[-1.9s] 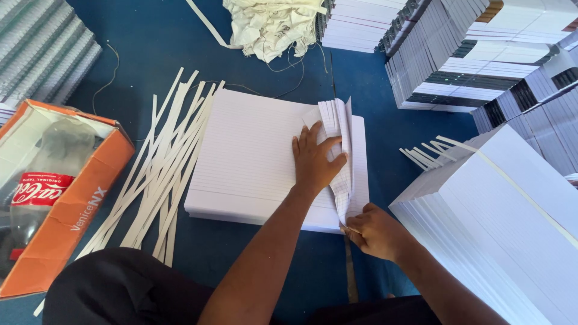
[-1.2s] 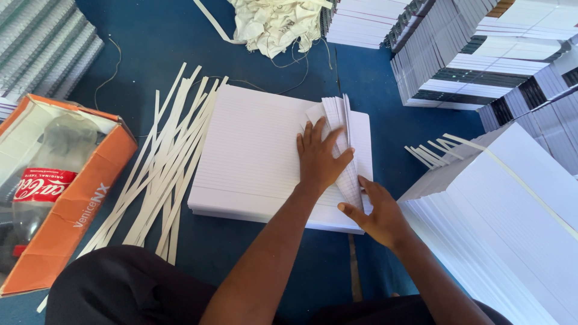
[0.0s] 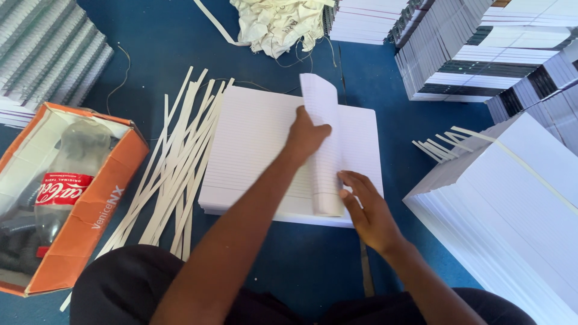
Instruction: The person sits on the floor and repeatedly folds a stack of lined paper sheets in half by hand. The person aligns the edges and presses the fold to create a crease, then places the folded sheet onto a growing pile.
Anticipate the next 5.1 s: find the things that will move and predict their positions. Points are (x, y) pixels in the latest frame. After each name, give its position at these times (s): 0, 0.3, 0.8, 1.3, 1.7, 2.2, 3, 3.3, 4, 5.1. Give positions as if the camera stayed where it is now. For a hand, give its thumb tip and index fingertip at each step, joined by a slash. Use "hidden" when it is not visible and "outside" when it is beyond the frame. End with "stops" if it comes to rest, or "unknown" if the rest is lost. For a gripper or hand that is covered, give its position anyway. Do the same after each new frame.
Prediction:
bunch of lined paper sheets: (312, 152) (291, 149) (270, 144) (263, 143) (259, 141) stops
bunch of lined paper sheets: (356, 155) (356, 155) (356, 155) (356, 155) (356, 155) (356, 155) (336, 162) stops
left hand: (328, 129)/(308, 110) (294, 122)/(276, 104) (262, 125)/(235, 99) (321, 148)/(326, 117) (335, 149)/(348, 122) (339, 146)/(345, 125) (341, 157)/(346, 144) (342, 156)/(347, 143) (333, 144)/(338, 127) (342, 150)/(339, 134)
right hand: (345, 192)/(341, 175) (312, 197)/(320, 175) (272, 197)/(286, 172) (268, 199)/(283, 175) (266, 204)/(279, 180) (295, 202)/(300, 186) (378, 202)/(377, 208) (375, 206)/(382, 203) (380, 194)/(376, 200) (374, 201)/(379, 222)

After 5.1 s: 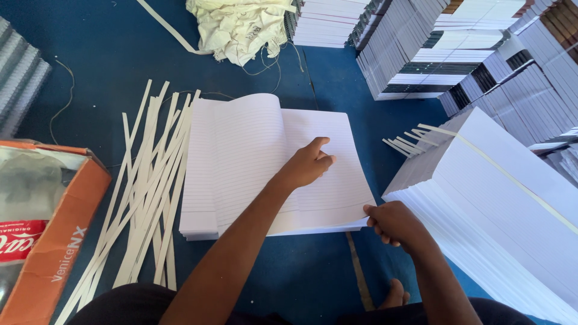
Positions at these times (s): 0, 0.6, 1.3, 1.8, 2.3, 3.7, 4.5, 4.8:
left hand: (333, 161)/(326, 143) (318, 127)/(316, 139) (309, 125)/(316, 140) (302, 125)/(312, 142) (305, 127)/(308, 140) (333, 148)/(318, 143) stops
right hand: (367, 207)/(375, 228) (343, 213)/(356, 225) (345, 233)/(348, 234) stops

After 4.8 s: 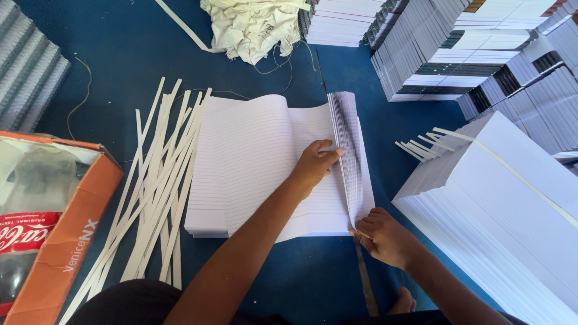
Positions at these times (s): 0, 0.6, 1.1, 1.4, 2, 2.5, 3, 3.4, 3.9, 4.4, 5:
left hand: (342, 150)/(331, 144) (340, 164)/(322, 128) (337, 160)/(342, 144) (349, 156)/(340, 147) (344, 157)/(344, 150) (343, 157)/(344, 151) (341, 161)/(321, 121) (343, 153)/(347, 146) (347, 158)/(346, 149) (344, 158)/(345, 152) (343, 158)/(337, 143)

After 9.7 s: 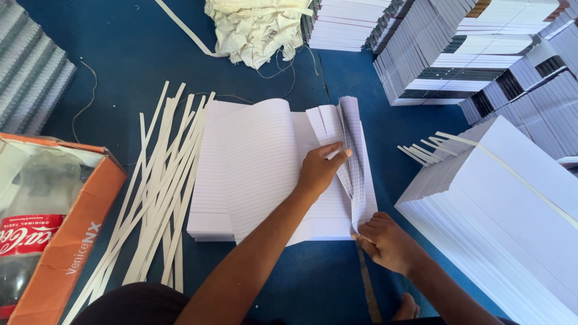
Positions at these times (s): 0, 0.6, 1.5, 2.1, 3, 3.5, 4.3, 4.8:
left hand: (351, 153)/(341, 145) (350, 158)/(342, 146) (339, 165)/(328, 131) (346, 153)/(349, 155) (343, 154)/(338, 157) (339, 155)/(341, 140) (353, 148)/(344, 144) (352, 152)/(344, 145)

